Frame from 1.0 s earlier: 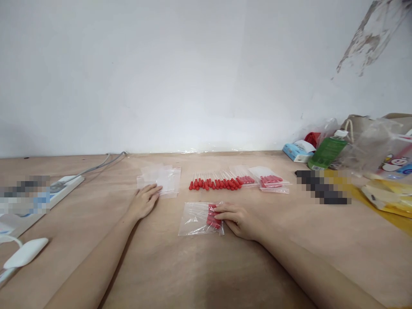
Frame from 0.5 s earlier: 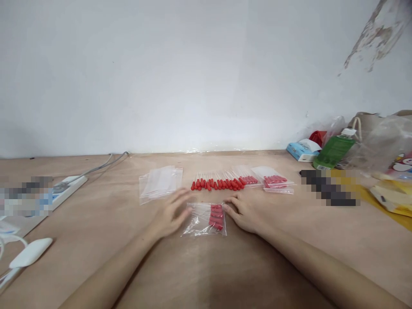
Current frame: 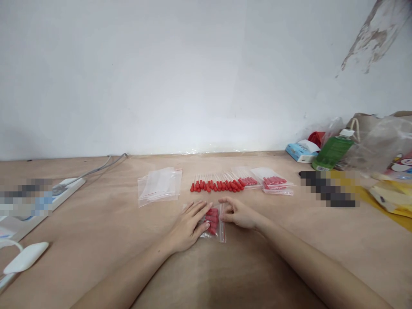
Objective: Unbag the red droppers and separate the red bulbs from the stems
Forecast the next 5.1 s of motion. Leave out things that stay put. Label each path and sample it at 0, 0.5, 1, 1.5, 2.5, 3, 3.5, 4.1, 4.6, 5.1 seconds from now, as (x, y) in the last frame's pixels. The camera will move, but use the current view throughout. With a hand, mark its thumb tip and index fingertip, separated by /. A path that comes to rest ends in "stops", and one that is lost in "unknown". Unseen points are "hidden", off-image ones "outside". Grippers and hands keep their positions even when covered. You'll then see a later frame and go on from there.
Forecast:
bunch of red-bulb droppers: hidden hidden hidden hidden (206, 217) (215, 209) (241, 176) (218, 182) hidden hidden
left hand: (207, 224)/(212, 204) (209, 215)/(217, 207) (213, 214)/(220, 215) (206, 211)/(216, 214) (205, 228)/(208, 206) (204, 228)/(206, 205) (203, 228)/(208, 212) (204, 229)/(209, 214) (206, 225)/(210, 207) (206, 225)/(211, 209)
right hand: (219, 218)/(218, 202) (216, 216)/(220, 198) (213, 221)/(217, 199) (220, 214)/(219, 200) (210, 222)/(210, 217) (215, 214)/(215, 209) (244, 176)/(243, 172) (213, 186)/(213, 175) (222, 222)/(217, 219) (217, 228)/(211, 225)

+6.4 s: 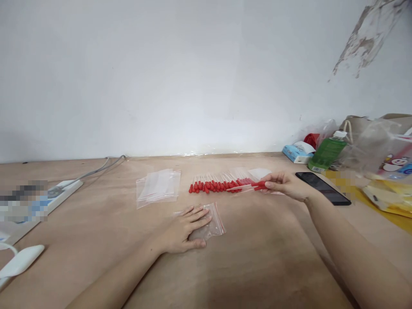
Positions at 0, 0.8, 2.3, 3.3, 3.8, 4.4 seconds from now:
clear zip bag: (202, 222) (200, 227) (154, 189) (152, 192) stops
clear zip bag: (245, 179) (245, 179) (251, 171) (192, 248) (196, 243) (193, 248)
bunch of red-bulb droppers: (254, 185) (236, 180) hidden hidden hidden hidden
left hand: (204, 244)/(214, 219) (194, 216)/(190, 212) (175, 200)/(175, 192) (206, 248)/(210, 211) (209, 246)/(214, 211) (205, 225)/(212, 227)
right hand: (264, 183)/(259, 184) (233, 181)/(232, 181) (256, 180)/(249, 170) (218, 221)/(213, 216) (212, 231)/(216, 232) (215, 235)/(213, 232)

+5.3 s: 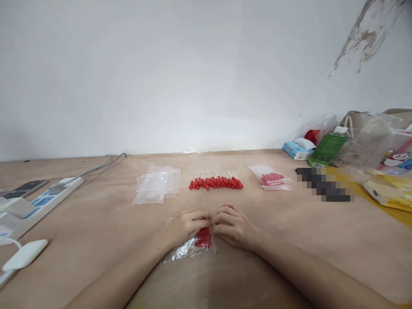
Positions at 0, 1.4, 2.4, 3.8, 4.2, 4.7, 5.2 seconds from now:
clear zip bag: (193, 239) (195, 239) (197, 237) (202, 217) (205, 216) (207, 213) (208, 212)
left hand: (207, 225)/(213, 226) (207, 227)/(212, 225) (209, 226)/(216, 224) (206, 227)/(211, 207) (196, 226)/(203, 204) (201, 218)/(207, 204) (201, 218)/(208, 206)
right hand: (216, 229)/(214, 233) (215, 229)/(212, 232) (217, 222)/(215, 224) (218, 215)/(212, 213) (219, 216)/(213, 212) (217, 218)/(216, 208) (223, 208)/(218, 206)

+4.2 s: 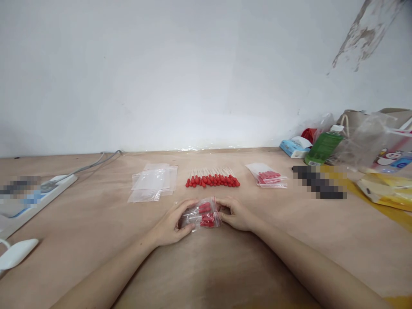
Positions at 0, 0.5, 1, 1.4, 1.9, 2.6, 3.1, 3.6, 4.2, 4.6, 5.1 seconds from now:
bunch of red-bulb droppers: hidden (209, 208) (213, 207) (218, 204) (221, 207) (251, 171) (238, 179) stops
bunch of red-bulb droppers: hidden hidden hidden hidden hidden (208, 210) (209, 210) (210, 209) (214, 211) (224, 208) (260, 160)
left hand: (192, 224)/(199, 202) (197, 216)/(203, 202) (198, 216)/(204, 204) (198, 217)/(203, 205) (198, 217)/(203, 208) (198, 217)/(204, 208) (197, 218)/(202, 203) (195, 215)/(199, 206) (198, 217)/(202, 205) stops
right hand: (215, 214)/(210, 211) (213, 216)/(212, 206) (219, 206)/(215, 204) (220, 209)/(217, 203) (236, 225)/(221, 201) (256, 170)/(254, 166) (243, 181)/(236, 178) (230, 199)/(228, 199) (219, 224)/(219, 215) (229, 218)/(225, 206) (260, 164)/(261, 159)

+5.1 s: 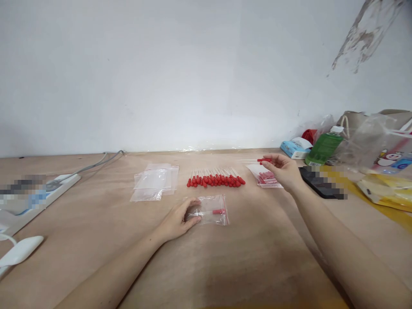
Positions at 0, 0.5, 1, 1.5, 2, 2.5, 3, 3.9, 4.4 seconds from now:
clear zip bag: (207, 211) (207, 211) (207, 208) (206, 209) (207, 208) (203, 209) (208, 209) (152, 181) (155, 183)
clear zip bag: (265, 174) (265, 174) (265, 174) (265, 174) (265, 174) (265, 174) (264, 174) (267, 166) (242, 218)
bunch of red-bulb droppers: (260, 160) (239, 177) hidden hidden hidden hidden hidden hidden hidden
single red-bulb dropper: (214, 212) (214, 212) (214, 209) (215, 209) (247, 172) (231, 173) hidden hidden hidden
left hand: (199, 218)/(201, 202) (198, 218)/(201, 202) (198, 216)/(201, 202) (199, 219)/(204, 202) (199, 217)/(206, 207) (211, 242)/(222, 219) (202, 213)/(205, 200) (145, 177)/(138, 175) (204, 219)/(199, 217)
right hand: (261, 164)/(261, 159) (242, 177)/(235, 175) (236, 188)/(235, 187) (221, 215)/(219, 210) (252, 171)/(252, 171) (228, 174)/(229, 173) (269, 170)/(278, 168) (275, 157)/(277, 157) (247, 221)/(258, 233)

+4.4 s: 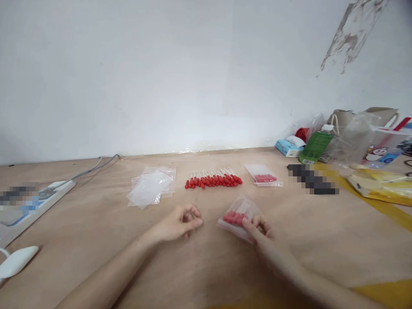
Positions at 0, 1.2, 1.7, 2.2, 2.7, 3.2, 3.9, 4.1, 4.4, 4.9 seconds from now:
clear zip bag: (239, 218) (217, 213) (219, 216) (217, 216) (215, 214) stops
left hand: (203, 220)/(199, 218) (206, 214)/(201, 203) (208, 219)/(207, 208) (200, 210)/(201, 200) (200, 214)/(205, 211) (207, 222)/(212, 213) (206, 223)/(208, 219) (205, 222)/(208, 220) (204, 220)/(204, 222) (203, 224)/(201, 224)
right hand: (245, 220)/(256, 232) (213, 206)/(205, 204) (207, 214)/(202, 218) (210, 213)/(205, 214) (221, 227)/(225, 218) (222, 213)/(225, 210) (223, 216)/(221, 209) (223, 217)/(220, 210) (224, 220)/(219, 210) (223, 214)/(221, 209)

